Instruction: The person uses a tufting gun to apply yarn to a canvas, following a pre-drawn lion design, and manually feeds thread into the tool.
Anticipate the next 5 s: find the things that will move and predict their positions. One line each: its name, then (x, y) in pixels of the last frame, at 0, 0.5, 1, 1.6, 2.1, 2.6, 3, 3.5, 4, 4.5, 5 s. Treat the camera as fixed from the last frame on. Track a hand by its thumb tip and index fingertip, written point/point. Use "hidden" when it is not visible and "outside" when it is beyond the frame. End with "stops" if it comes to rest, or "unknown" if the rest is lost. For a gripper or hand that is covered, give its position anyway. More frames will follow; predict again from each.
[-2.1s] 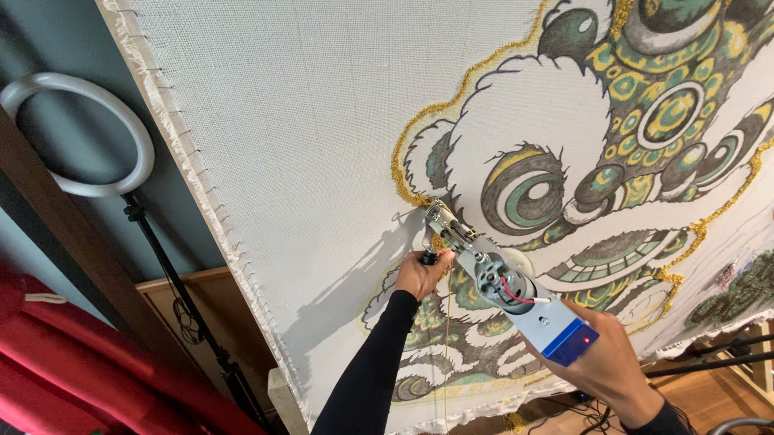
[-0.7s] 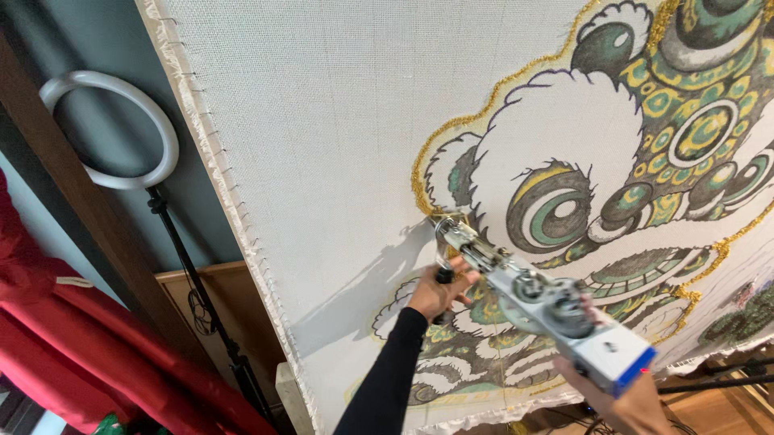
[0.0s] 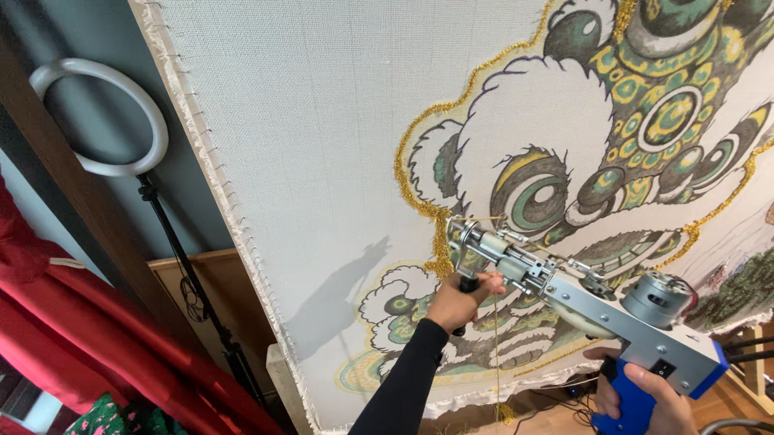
silver and blue tufting gun: (590, 309) (500, 321) (415, 337) (402, 324) (409, 335) (413, 339) (415, 339) (442, 329) (360, 327) (394, 353) (383, 378)
gold yarn strand: (497, 348) (441, 375) (395, 397) (400, 390) (402, 395) (406, 397) (408, 397) (409, 411) (588, 434) (582, 387) (457, 323)
left hand: (497, 281)/(501, 281) (425, 321)/(423, 321) (358, 347)/(359, 359) (354, 340)/(356, 351) (359, 344)/(360, 358) (361, 348)/(363, 355) (362, 349)/(363, 352) (380, 327)/(380, 325) (298, 318)/(297, 314) (328, 345)/(329, 355) (312, 370)/(309, 368)
right hand: (631, 371)/(591, 353) (643, 370)/(530, 367) (440, 230)/(442, 228) (440, 230)/(447, 233) (439, 215)/(441, 217) (436, 212)/(439, 214) (437, 240)/(441, 241) (401, 397)/(402, 368) (711, 431)/outside (663, 48)/(590, 82) (459, 235)/(456, 227)

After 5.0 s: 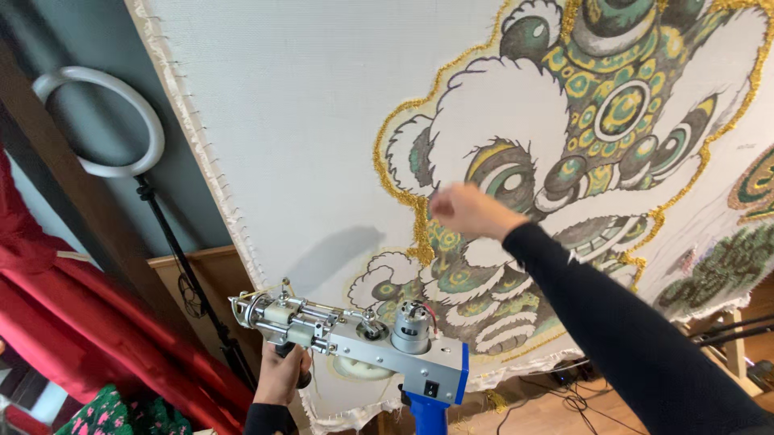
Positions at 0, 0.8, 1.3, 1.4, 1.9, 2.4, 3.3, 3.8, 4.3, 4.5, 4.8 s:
silver and blue tufting gun: (370, 353) (469, 279) (534, 276) (538, 277) (529, 260) (520, 254) (481, 230) (475, 225) (473, 235) stops
gold yarn strand: (433, 296) (391, 360) (444, 357) (447, 357) (438, 336) (429, 331) (414, 310) (413, 302) (419, 300) (412, 300) (411, 296)
left hand: (304, 346)/(301, 344) (392, 282)/(394, 285) (464, 267)/(446, 269) (468, 264)/(451, 262) (462, 251)/(446, 251) (457, 246)/(440, 243) (433, 219)/(428, 222) (430, 216)/(425, 215) (427, 221)/(419, 220) (419, 216)/(421, 221) (423, 216)/(419, 212)
right hand: (434, 217)/(432, 211) (509, 320)/(488, 332) (555, 324)/(554, 324) (557, 321)/(558, 326) (546, 302)/(549, 301) (536, 295)/(542, 293) (482, 265)/(496, 237) (477, 257)/(491, 238) (494, 278)/(506, 246) (485, 273)/(498, 244) (479, 269)/(494, 247)

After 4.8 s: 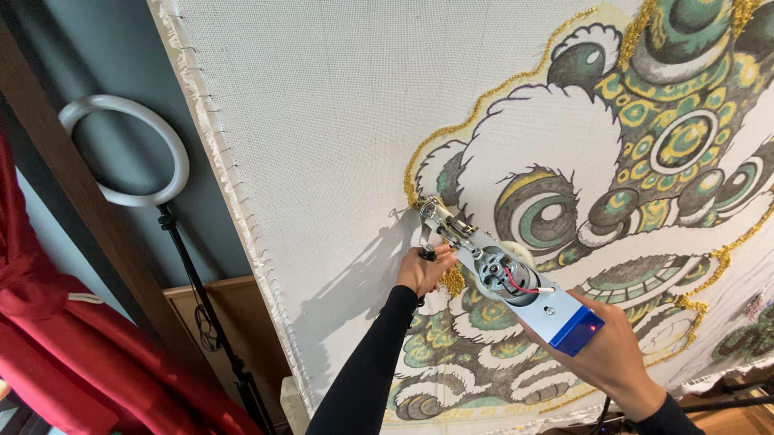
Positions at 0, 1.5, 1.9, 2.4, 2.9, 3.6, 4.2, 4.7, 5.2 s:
silver and blue tufting gun: (510, 278) (503, 269) (508, 265) (502, 263) (497, 256) (509, 251) (558, 266) (604, 308) (595, 318)
gold yarn strand: (440, 344) (449, 332) (456, 330) (456, 328) (459, 324) (469, 319) (484, 334) (488, 369) (496, 380)
left hand: (453, 256)/(447, 250) (449, 246)/(438, 241) (448, 242)/(437, 241) (446, 239)/(440, 236) (442, 234)/(440, 231) (445, 224)/(436, 223) (472, 248)/(472, 247) (501, 280)/(502, 282) (500, 297)/(504, 303)
right hand: (524, 328)/(540, 301) (508, 316)/(521, 289) (507, 307)/(517, 312) (500, 309)/(515, 292) (499, 305)/(509, 288) (504, 292)/(516, 296) (586, 323)/(563, 320) (635, 366)/(597, 356) (627, 370)/(603, 370)

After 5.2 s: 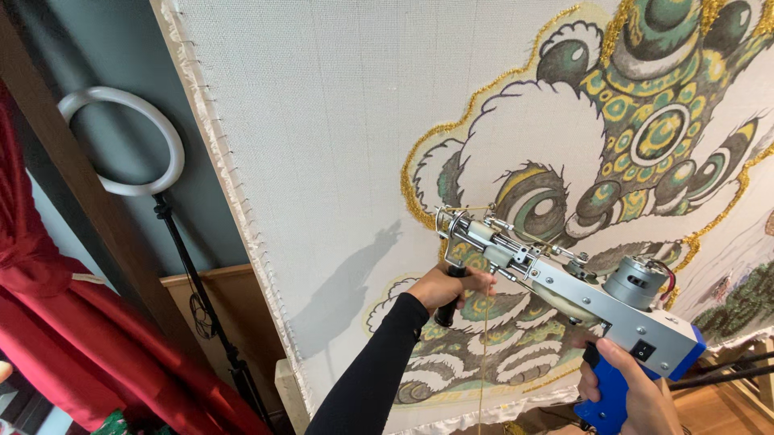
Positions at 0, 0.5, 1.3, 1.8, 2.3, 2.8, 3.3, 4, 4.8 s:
silver and blue tufting gun: (576, 296) (561, 293) (550, 285) (566, 293) (556, 281) (527, 256) (506, 255) (502, 253) (502, 249)
gold yarn strand: (484, 356) (462, 355) (459, 350) (463, 350) (454, 348) (452, 332) (439, 327) (438, 324) (445, 308)
left hand: (487, 278)/(491, 285) (479, 290)/(481, 295) (479, 284)/(466, 291) (483, 272)/(477, 291) (474, 264)/(464, 284) (462, 248)/(449, 269) (452, 240)/(445, 259) (447, 235)/(441, 242) (441, 230)/(433, 239)
right hand: (604, 343)/(583, 344) (587, 337)/(570, 342) (571, 328)/(559, 337) (594, 337)/(588, 336) (584, 328)/(571, 326) (537, 298)/(549, 294) (513, 296)/(525, 266) (508, 293)/(515, 272) (506, 291)/(519, 279)

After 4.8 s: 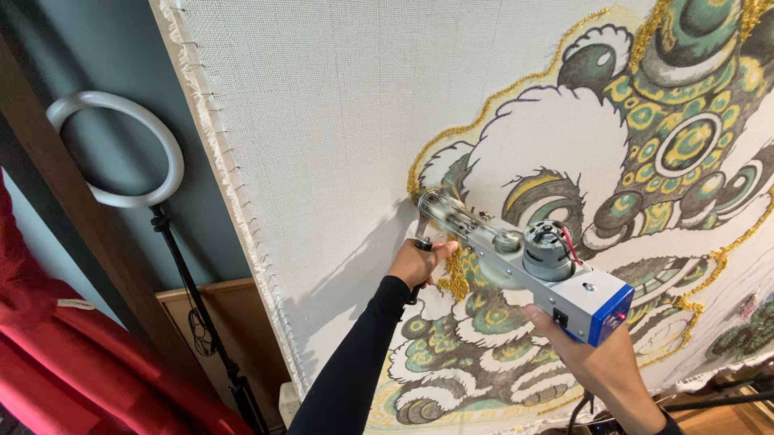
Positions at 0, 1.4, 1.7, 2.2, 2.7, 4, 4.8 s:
silver and blue tufting gun: (522, 266) (529, 252) (531, 249) (531, 247) (562, 270) (580, 311) (527, 276)
gold yarn strand: (460, 326) (487, 295) (486, 294) (475, 303) (480, 333) (495, 378) (460, 349)
left hand: (456, 244)/(446, 253) (449, 231)/(437, 241) (448, 228)/(427, 246) (449, 227)/(427, 250) (473, 252)/(470, 241) (498, 293)/(494, 302) (469, 254)/(468, 265)
right hand: (530, 313)/(543, 300) (529, 293)/(514, 313) (531, 288)/(511, 310) (541, 289)/(513, 312) (581, 321)/(548, 333) (605, 363)/(580, 364) (539, 325)/(551, 312)

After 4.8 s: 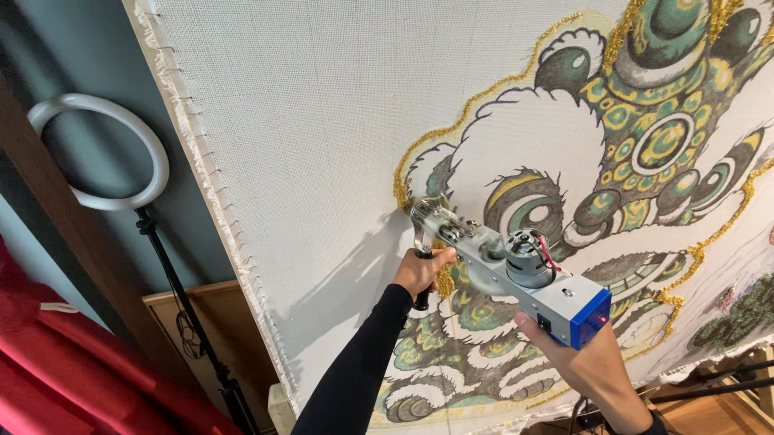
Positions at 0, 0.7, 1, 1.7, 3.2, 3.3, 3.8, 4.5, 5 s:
silver and blue tufting gun: (508, 271) (505, 265) (506, 264) (507, 258) (575, 291) (579, 296) (562, 311) (544, 294) (509, 269)
gold yarn strand: (445, 344) (443, 335) (442, 337) (451, 327) (488, 353) (491, 356) (486, 376) (476, 361) (465, 339)
left hand: (453, 251)/(452, 261) (444, 243)/(447, 249) (444, 243)/(446, 246) (438, 236)/(437, 243) (490, 270)/(484, 266) (495, 276)/(487, 274) (481, 288)/(478, 293) (477, 278)/(470, 284) (454, 253)/(452, 262)
right hand: (518, 319)/(530, 306) (515, 312)/(529, 304) (514, 312)/(527, 301) (508, 302)/(512, 311) (608, 349)/(571, 352) (612, 359)/(573, 356) (584, 363)/(566, 358) (563, 341)/(547, 345) (521, 317)/(533, 317)

